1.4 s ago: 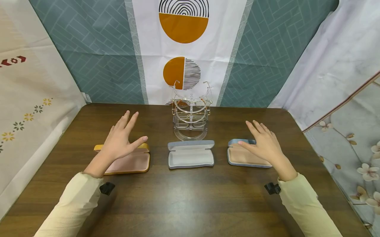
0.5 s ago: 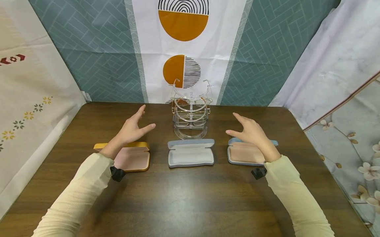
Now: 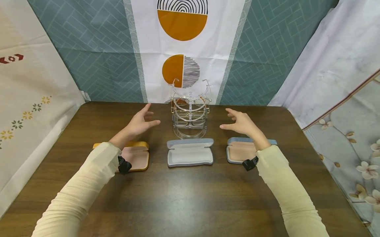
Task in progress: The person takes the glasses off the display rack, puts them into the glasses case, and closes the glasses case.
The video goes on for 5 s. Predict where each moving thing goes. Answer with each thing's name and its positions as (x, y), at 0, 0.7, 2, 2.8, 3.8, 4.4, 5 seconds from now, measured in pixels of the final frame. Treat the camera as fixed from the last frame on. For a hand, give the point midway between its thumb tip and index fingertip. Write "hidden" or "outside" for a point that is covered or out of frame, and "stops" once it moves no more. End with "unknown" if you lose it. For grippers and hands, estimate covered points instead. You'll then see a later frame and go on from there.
gray glasses with orange temple tips: (190, 118) (190, 118) (190, 118) (189, 120) (190, 123) (191, 126) (190, 130)
left hand: (153, 111) (160, 109) (167, 113) (171, 114) (169, 115) (169, 118) (168, 122)
right hand: (222, 117) (215, 112) (207, 113) (204, 113) (207, 114) (208, 116) (208, 122)

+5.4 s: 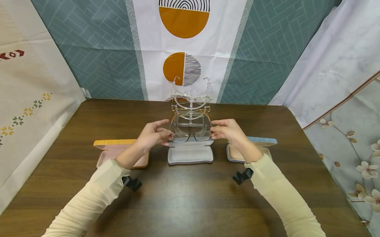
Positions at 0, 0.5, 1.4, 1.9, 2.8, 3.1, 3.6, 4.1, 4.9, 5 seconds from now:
gray glasses with orange temple tips: (191, 134) (192, 142) (190, 157) (189, 163) (188, 169) stops
left hand: (168, 126) (168, 134) (165, 149) (164, 156) (163, 161) (163, 162) (165, 165) (165, 166) stops
right hand: (210, 125) (211, 133) (211, 146) (211, 152) (209, 159) stops

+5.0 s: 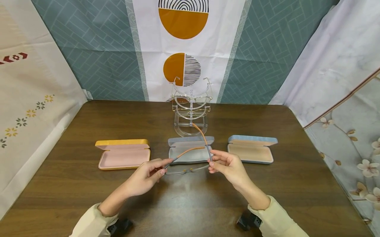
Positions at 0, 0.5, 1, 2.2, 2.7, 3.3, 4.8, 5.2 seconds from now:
gray glasses with orange temple tips: (188, 169) (187, 167) (189, 164) (188, 159) (188, 159) (188, 157) (166, 156) (155, 157)
left hand: (168, 166) (168, 166) (169, 164) (168, 159) (169, 159) (166, 158) (142, 155) (132, 156)
right hand: (208, 159) (208, 158) (210, 157) (209, 152) (208, 152) (206, 153) (182, 151) (173, 152)

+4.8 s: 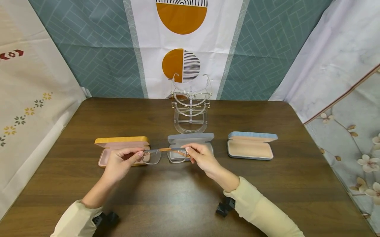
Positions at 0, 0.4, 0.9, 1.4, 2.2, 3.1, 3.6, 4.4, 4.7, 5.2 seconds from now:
gray glasses with orange temple tips: (165, 153) (154, 154) (144, 156) (136, 156) (127, 153) (125, 155) stops
left hand: (141, 153) (132, 154) (120, 156) (113, 154) (106, 152) (103, 154) (98, 151) (93, 138) (97, 136) (100, 138)
right hand: (182, 149) (173, 149) (163, 151) (155, 150) (146, 150) (141, 152) (144, 149) (144, 139) (142, 137) (140, 139)

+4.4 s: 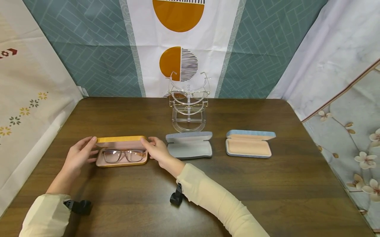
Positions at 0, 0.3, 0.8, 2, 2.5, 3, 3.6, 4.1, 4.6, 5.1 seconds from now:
left hand: (90, 138) (94, 136) (98, 138) (96, 142) (96, 144) (95, 146) (96, 148) (96, 149) (100, 152) (101, 152)
right hand: (142, 138) (139, 137) (138, 138) (139, 142) (139, 144) (139, 145) (138, 147) (138, 147) (140, 153) (140, 153)

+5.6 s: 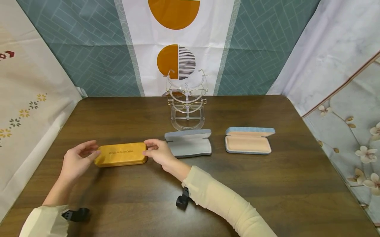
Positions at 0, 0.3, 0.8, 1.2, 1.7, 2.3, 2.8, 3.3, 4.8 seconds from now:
left hand: (96, 146) (106, 143) (133, 143) (145, 142) (157, 143) (162, 131) (163, 116) (165, 108) (165, 107)
right hand: (141, 148) (141, 148) (153, 148) (165, 144) (184, 137) (200, 127) (205, 112) (206, 102) (203, 101)

